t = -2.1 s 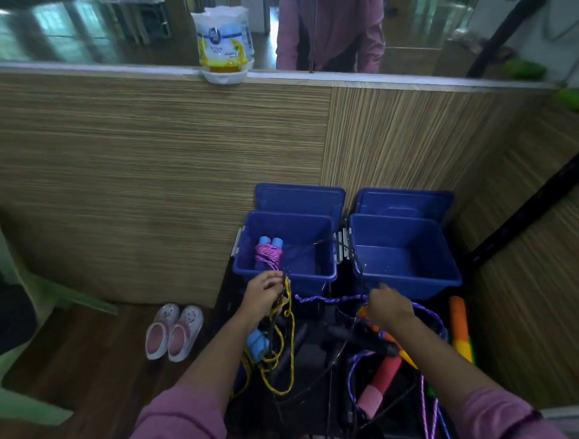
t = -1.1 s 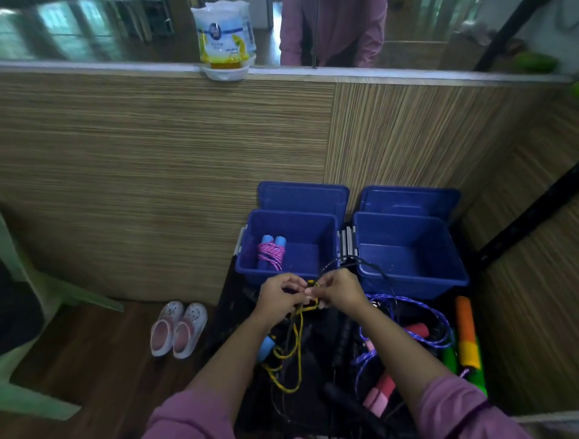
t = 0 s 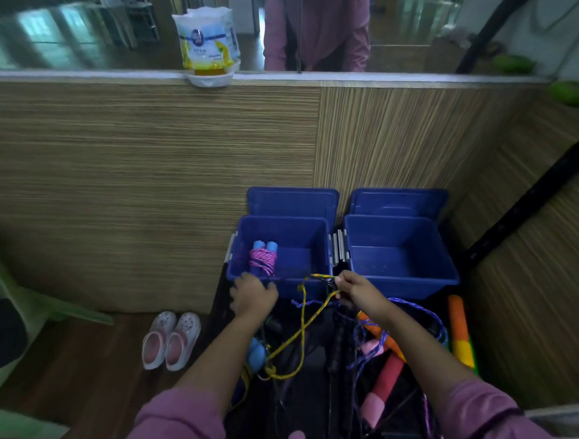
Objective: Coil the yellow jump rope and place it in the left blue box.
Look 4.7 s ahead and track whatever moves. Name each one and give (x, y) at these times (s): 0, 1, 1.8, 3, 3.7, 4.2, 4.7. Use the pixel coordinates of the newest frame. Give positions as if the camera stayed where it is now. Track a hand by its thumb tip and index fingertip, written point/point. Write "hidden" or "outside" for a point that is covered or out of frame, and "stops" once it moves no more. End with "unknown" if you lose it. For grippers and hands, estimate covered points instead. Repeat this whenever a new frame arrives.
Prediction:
yellow jump rope with blue handles: (282, 344) (279, 339) (290, 353) (287, 363) (282, 362) (290, 377) (285, 378)
black jump rope with thin cord: (331, 342) (336, 337) (342, 345) (357, 350) (374, 348) (379, 351) (330, 336)
left hand: (271, 281)/(248, 276) (281, 248)/(278, 249) (304, 247)/(307, 226) (258, 229)/(253, 235) (267, 263)/(252, 246) (347, 277)/(338, 269) (275, 229)/(273, 236)
right hand: (335, 279)/(343, 288) (329, 272)/(342, 286) (339, 250)/(359, 259) (335, 246)/(354, 255) (355, 260)/(366, 274) (342, 269)/(355, 283) (362, 282)/(371, 299)

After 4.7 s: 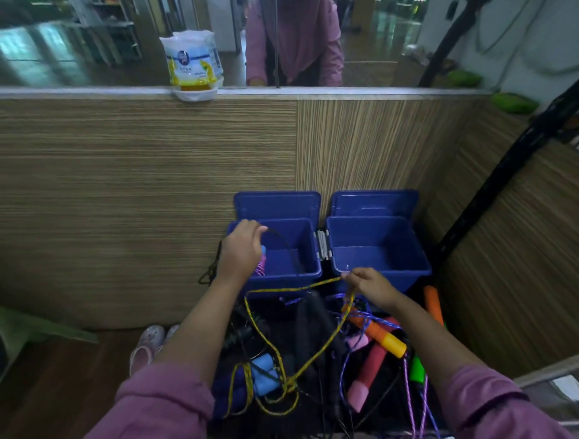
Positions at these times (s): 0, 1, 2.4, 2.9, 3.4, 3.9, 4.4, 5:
yellow jump rope with blue handles: (273, 364) (272, 373) (272, 373) (269, 378) (264, 375) (272, 311) (289, 288) (282, 251)
black jump rope with thin cord: (315, 326) (282, 281) (331, 268) (303, 272) (311, 272) (314, 244) (324, 282) (414, 302)
left hand: (260, 229)/(258, 235) (265, 233)/(267, 239) (288, 283)/(284, 260) (254, 410)/(244, 364) (239, 399)/(233, 372) (256, 306)/(268, 276) (266, 289)/(276, 257) (282, 247)/(276, 229)
right hand: (343, 275)/(352, 290) (300, 260)/(298, 269) (382, 276)/(384, 274) (347, 306)/(357, 296) (346, 312)/(358, 299) (321, 262)/(313, 246) (310, 270)/(310, 268) (285, 266)/(288, 254)

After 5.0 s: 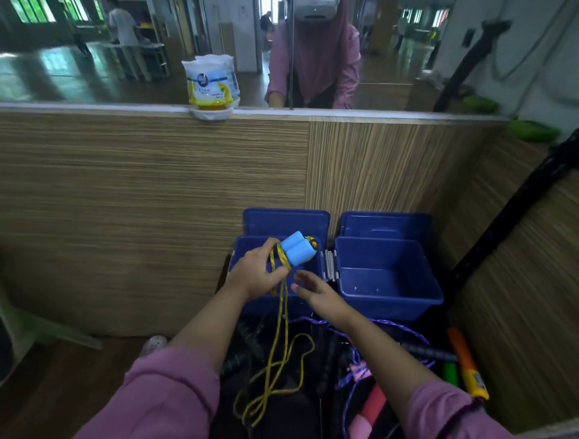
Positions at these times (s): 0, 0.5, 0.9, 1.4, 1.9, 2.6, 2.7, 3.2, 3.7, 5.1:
yellow jump rope with blue handles: (286, 272) (301, 270) (314, 283) (301, 294) (308, 313) (293, 301) (290, 298) (306, 287) (297, 260) (288, 280)
left hand: (287, 267)/(282, 248) (304, 262)/(293, 256) (319, 283)/(307, 273) (299, 301)/(280, 284) (307, 313)/(295, 290) (289, 322)/(275, 284) (286, 313)/(272, 275) (304, 298)/(292, 270) (303, 263)/(293, 247) (296, 283)/(291, 262)
right hand: (290, 286)/(293, 273) (303, 283)/(298, 289) (336, 287)/(331, 286) (392, 317)/(393, 313) (315, 315)/(305, 301) (395, 295)/(392, 296) (399, 311)/(399, 310) (314, 305)/(306, 293) (301, 284)/(294, 297) (291, 321)/(294, 333)

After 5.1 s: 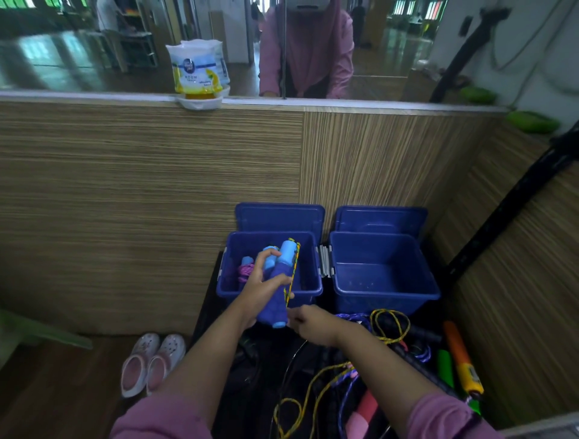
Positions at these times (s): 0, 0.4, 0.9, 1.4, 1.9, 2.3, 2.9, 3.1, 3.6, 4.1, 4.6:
yellow jump rope with blue handles: (282, 279) (272, 274) (294, 306) (311, 302) (255, 257) (295, 311) (299, 280) (267, 246) (284, 294) (291, 285) (253, 255)
left hand: (290, 281)/(285, 259) (283, 277)/(280, 257) (288, 312)/(297, 294) (305, 307)/(310, 265) (244, 244)/(235, 249) (286, 301)/(279, 290) (295, 281)/(292, 254) (265, 239)/(253, 230) (279, 283)/(271, 268) (288, 281)/(289, 254) (249, 245)/(236, 234)
right hand: (286, 320)/(289, 333) (291, 317)/(292, 329) (316, 271)/(316, 275) (323, 275)/(317, 279) (292, 327)/(302, 334) (295, 284)/(300, 286) (316, 286)/(311, 294) (300, 294)/(293, 303) (291, 282)/(292, 279) (313, 278)/(310, 287) (283, 297)/(284, 312)

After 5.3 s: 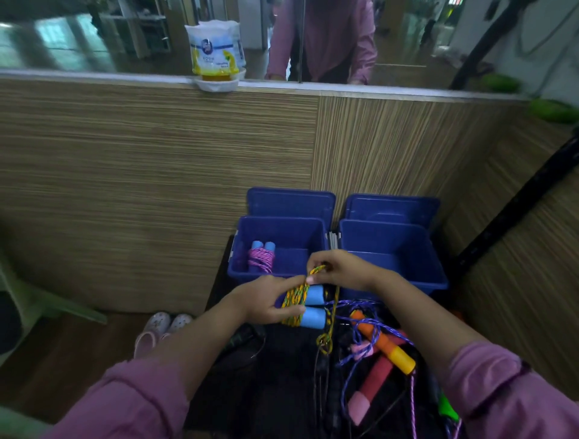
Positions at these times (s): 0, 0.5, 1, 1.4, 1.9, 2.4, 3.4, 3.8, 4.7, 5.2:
yellow jump rope with blue handles: (302, 306) (301, 266) (272, 238) (262, 243) (255, 252) (253, 256) (265, 263) (272, 257) (242, 264) (251, 262)
black jump rope with thin cord: (320, 380) (320, 380) (320, 380) (320, 380) (327, 299) (366, 281) (332, 306) (311, 340) (371, 298) (396, 310)
left hand: (305, 306)/(311, 277) (303, 268)/(305, 236) (273, 236)/(261, 219) (260, 239)/(246, 220) (252, 250)/(239, 232) (251, 256)/(237, 235) (265, 260)/(252, 240) (273, 252)/(262, 236) (241, 264)/(227, 251) (249, 263)/(234, 247)
right hand: (305, 280)/(309, 278) (313, 259)/(305, 268) (304, 272)/(308, 283) (313, 297)/(312, 297) (344, 272)/(342, 287) (409, 254)/(407, 263) (347, 295)/(341, 280) (309, 310)/(300, 292) (366, 280)/(366, 287) (398, 288)/(398, 293)

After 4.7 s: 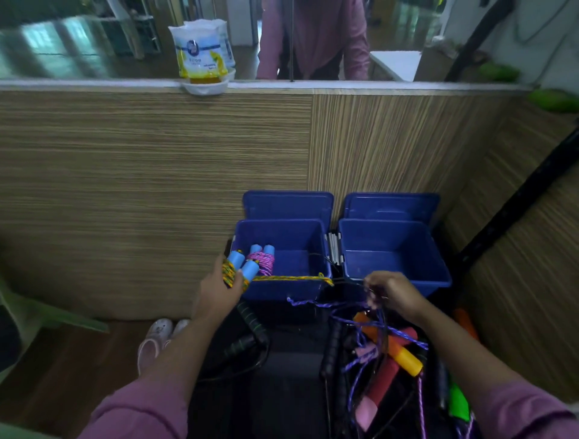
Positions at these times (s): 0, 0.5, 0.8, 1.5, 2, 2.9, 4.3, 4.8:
yellow jump rope with blue handles: (241, 272) (250, 269) (261, 269) (275, 337) (296, 326) (281, 351) (286, 353) (286, 352)
black jump rope with thin cord: (375, 308) (399, 316) (351, 341) (330, 343) (328, 348) (325, 339) (325, 355) (325, 353)
left hand: (239, 271)/(224, 258) (247, 270)/(232, 254) (259, 268)/(247, 253) (276, 341)/(263, 317) (305, 340)/(293, 320) (294, 306)/(294, 300) (310, 313)/(308, 304) (307, 311)/(308, 307)
right hand: (368, 282)/(368, 290) (402, 289)/(402, 295) (359, 338)/(365, 356) (327, 308)/(305, 278) (321, 309)/(320, 301) (332, 291)/(328, 278) (314, 301)/(315, 302) (309, 309)/(311, 302)

